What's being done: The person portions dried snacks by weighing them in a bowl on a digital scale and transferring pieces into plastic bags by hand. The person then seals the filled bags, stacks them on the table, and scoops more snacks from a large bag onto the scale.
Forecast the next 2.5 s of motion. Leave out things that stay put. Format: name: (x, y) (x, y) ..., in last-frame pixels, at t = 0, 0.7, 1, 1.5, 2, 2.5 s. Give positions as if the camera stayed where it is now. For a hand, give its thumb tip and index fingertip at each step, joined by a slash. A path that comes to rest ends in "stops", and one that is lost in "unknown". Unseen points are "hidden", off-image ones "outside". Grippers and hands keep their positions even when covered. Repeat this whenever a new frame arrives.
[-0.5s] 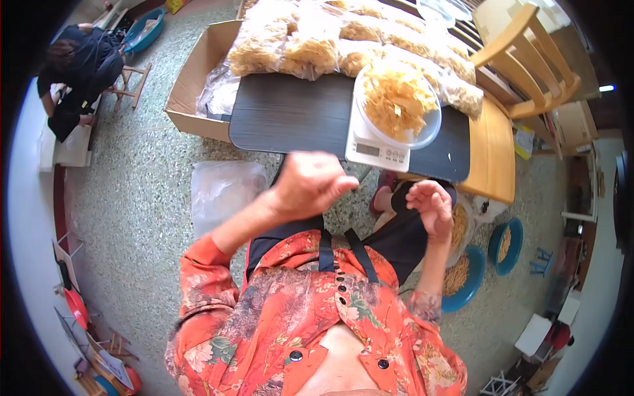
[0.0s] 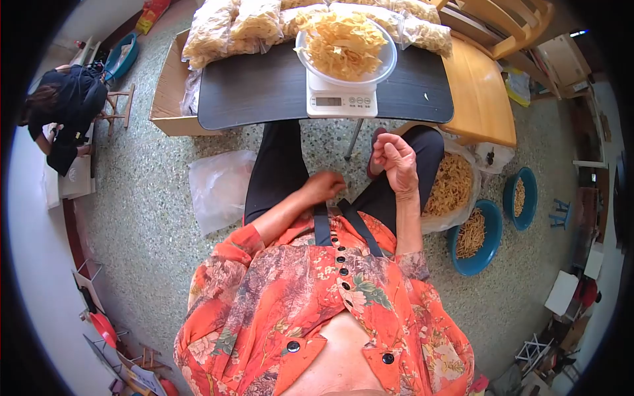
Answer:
pinch of yellow dried snack strips: hidden hidden hidden (347, 28) (359, 30) (373, 14)
left hand: (344, 188)/(341, 186) (341, 173)/(337, 178) stops
right hand: (388, 144)/(381, 136) (406, 57)/(401, 63) (356, 23)/(354, 3) (344, 35)/(341, 19) (358, 38)/(359, 26) (371, 22)/(377, 11)

